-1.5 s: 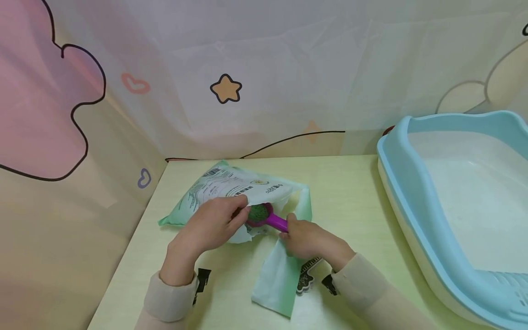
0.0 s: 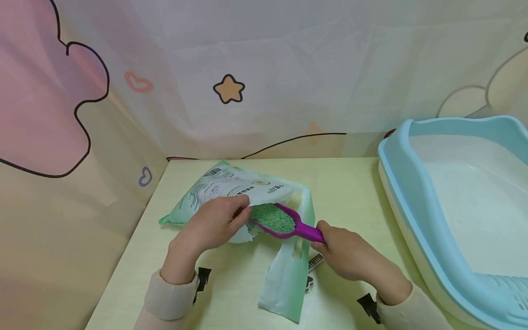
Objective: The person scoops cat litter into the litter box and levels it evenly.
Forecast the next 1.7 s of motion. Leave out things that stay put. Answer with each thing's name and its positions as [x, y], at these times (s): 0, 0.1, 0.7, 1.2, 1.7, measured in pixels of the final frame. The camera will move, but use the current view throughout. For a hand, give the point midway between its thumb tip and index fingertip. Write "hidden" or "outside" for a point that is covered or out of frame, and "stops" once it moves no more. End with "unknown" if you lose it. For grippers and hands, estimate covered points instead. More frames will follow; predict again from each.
purple plastic scoop: [285, 224] [286, 224] [297, 229] [308, 236] [327, 235]
right hand: [314, 239] [316, 240] [329, 247] [343, 256] [364, 257]

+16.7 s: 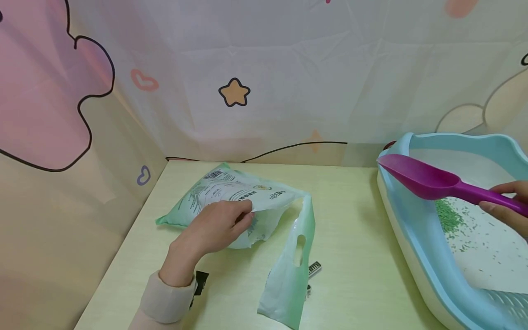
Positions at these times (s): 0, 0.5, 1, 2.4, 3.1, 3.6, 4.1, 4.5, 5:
purple plastic scoop: hidden [407, 197] [384, 210] [338, 232] [316, 237] [299, 232] [286, 230] [277, 230] [273, 230]

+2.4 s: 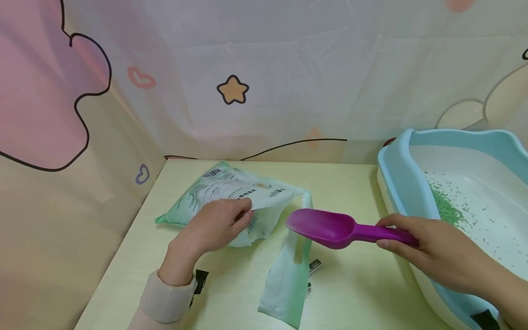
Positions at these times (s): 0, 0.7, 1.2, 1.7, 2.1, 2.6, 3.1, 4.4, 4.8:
purple plastic scoop: [338, 230] [316, 235] [299, 230] [286, 228] [277, 228] [273, 228] [269, 226] [259, 218] [259, 219]
right hand: [372, 234] [347, 239] [325, 234] [312, 230] [298, 229] [290, 226] [285, 227] [270, 219] [281, 225]

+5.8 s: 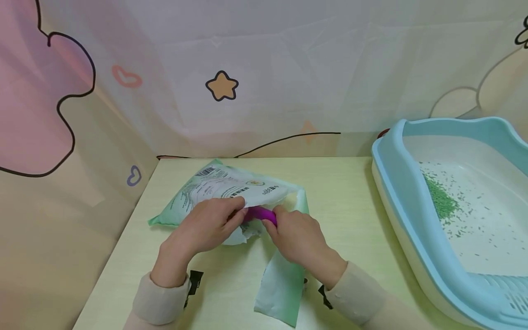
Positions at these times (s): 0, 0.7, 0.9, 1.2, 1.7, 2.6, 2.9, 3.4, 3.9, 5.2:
purple plastic scoop: [254, 214] [255, 215] [254, 215] [253, 218] [251, 219] hidden hidden [253, 220] [257, 222] [264, 220]
right hand: [273, 220] [266, 221] [262, 219] [260, 219] [254, 215] [251, 220] [253, 218] [256, 220] [269, 231] [291, 238]

